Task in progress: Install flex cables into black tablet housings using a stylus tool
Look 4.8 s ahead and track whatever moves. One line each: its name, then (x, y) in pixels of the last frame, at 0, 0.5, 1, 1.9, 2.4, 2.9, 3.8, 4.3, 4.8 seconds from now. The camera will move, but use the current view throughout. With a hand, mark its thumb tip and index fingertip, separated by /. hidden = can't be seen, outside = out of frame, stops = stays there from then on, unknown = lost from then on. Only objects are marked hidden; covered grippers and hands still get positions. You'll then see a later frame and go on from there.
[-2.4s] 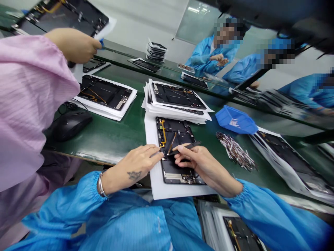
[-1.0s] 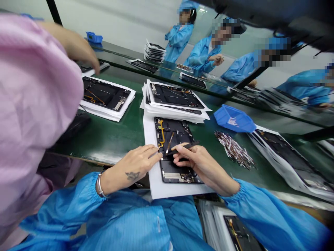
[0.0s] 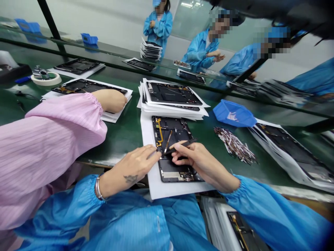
black tweezers: (180, 147) (179, 147) (197, 148) (221, 170) (240, 178) (219, 162) outside (332, 166) outside
black tablet housing on white sheet: (176, 149) (176, 149) (176, 149) (171, 152) (197, 105) (178, 79) (176, 86) stops
black tablet housing on white sheet: (291, 153) (291, 153) (291, 153) (291, 153) (291, 153) (291, 153) (291, 153) (295, 138) (311, 140)
left hand: (151, 160)/(159, 157) (152, 161)/(159, 158) (143, 155)/(157, 153) (174, 130)/(167, 132) (260, 59)/(221, 55) (209, 60)/(197, 61) (193, 147)/(202, 142) (194, 147)/(200, 143) (199, 146)/(204, 143)
right hand: (172, 145)/(170, 150) (172, 145)/(170, 151) (191, 144)/(185, 147) (225, 171)/(208, 171) (240, 177)/(229, 174) (213, 159)/(206, 160) (324, 166)/(320, 162) (307, 163)/(311, 168) outside

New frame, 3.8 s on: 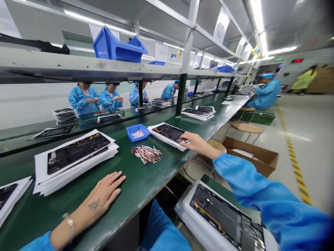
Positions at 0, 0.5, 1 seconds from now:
black tweezers: (184, 140) (183, 140) (191, 128)
right hand: (180, 143)/(179, 142) (177, 145)/(181, 146) (182, 130)/(186, 135)

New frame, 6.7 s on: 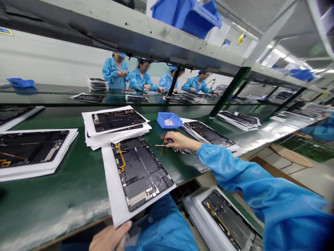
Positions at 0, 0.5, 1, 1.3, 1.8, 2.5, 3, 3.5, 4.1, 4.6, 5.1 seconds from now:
black tweezers: (169, 140) (167, 138) (195, 134) (198, 137) (214, 139) (197, 152) (190, 159) (193, 151) (189, 151) (187, 152) (177, 156)
thin copper flex cable: (161, 145) (164, 141) (182, 127) (186, 129) (202, 129) (198, 132) (177, 122) (175, 125) (170, 130) (168, 131) (147, 121)
right hand: (167, 146)/(166, 145) (169, 142)/(170, 144) (183, 134)/(182, 137) (188, 135)/(183, 138) (203, 137)/(197, 139) (191, 148)/(186, 150) (192, 142)/(178, 146) (177, 149)/(170, 147) (172, 152)/(172, 156) (170, 153)/(169, 157) unknown

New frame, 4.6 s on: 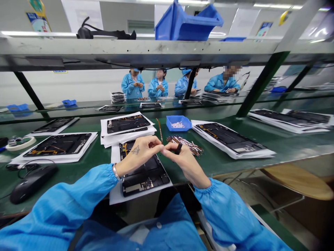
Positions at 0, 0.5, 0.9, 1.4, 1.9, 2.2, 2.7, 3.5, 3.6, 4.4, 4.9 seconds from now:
black tweezers: (178, 149) (168, 152) (160, 154) (150, 157) (138, 161) (142, 159) (135, 162) (134, 160) (135, 159) (135, 159) (140, 156)
thin copper flex cable: (160, 130) (137, 122) (114, 136) (115, 149) (115, 153) (123, 149) (126, 152) (128, 151) (128, 151) (127, 151) (133, 158)
left hand: (163, 146)/(162, 150) (146, 137)/(142, 142) (125, 147)/(121, 153) (121, 162)/(120, 168) (118, 168)/(117, 172) (124, 164)/(123, 168) (125, 166)/(125, 170) (126, 165)/(125, 170) (125, 165)/(125, 170) (126, 166)/(125, 170) (121, 172)/(125, 170)

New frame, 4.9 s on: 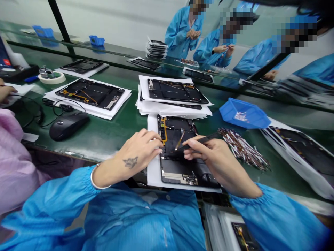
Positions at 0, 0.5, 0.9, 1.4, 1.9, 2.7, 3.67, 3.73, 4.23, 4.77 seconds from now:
black tweezers: (195, 143) (183, 143) (181, 144) (181, 144) (181, 144) (181, 144) (224, 160) (224, 162) (239, 172) (250, 173)
black tablet housing on white sheet: (183, 151) (183, 151) (183, 151) (183, 151) (183, 151) (183, 151) (183, 151) (183, 151) (173, 148) (222, 77)
thin copper flex cable: (180, 139) (170, 138) (169, 140) (172, 140) (172, 140) (172, 140) (175, 142) (175, 142) (171, 139) (229, 55)
left hand: (160, 151)/(162, 149) (151, 159)/(163, 154) (152, 160)/(162, 155) (149, 159)/(162, 156) (150, 159)/(162, 157) (156, 161)/(162, 158) (149, 140)/(153, 124) (153, 136)/(151, 116) (166, 125)/(160, 125) (230, 13)/(214, 21)
right hand: (185, 141)/(183, 146) (174, 142)/(175, 150) (172, 142)/(175, 150) (171, 143)/(173, 151) (171, 143)/(172, 150) (172, 143)/(172, 150) (215, 152)/(204, 154) (217, 156)/(204, 156) (243, 168)/(217, 170) (245, 172)/(225, 170)

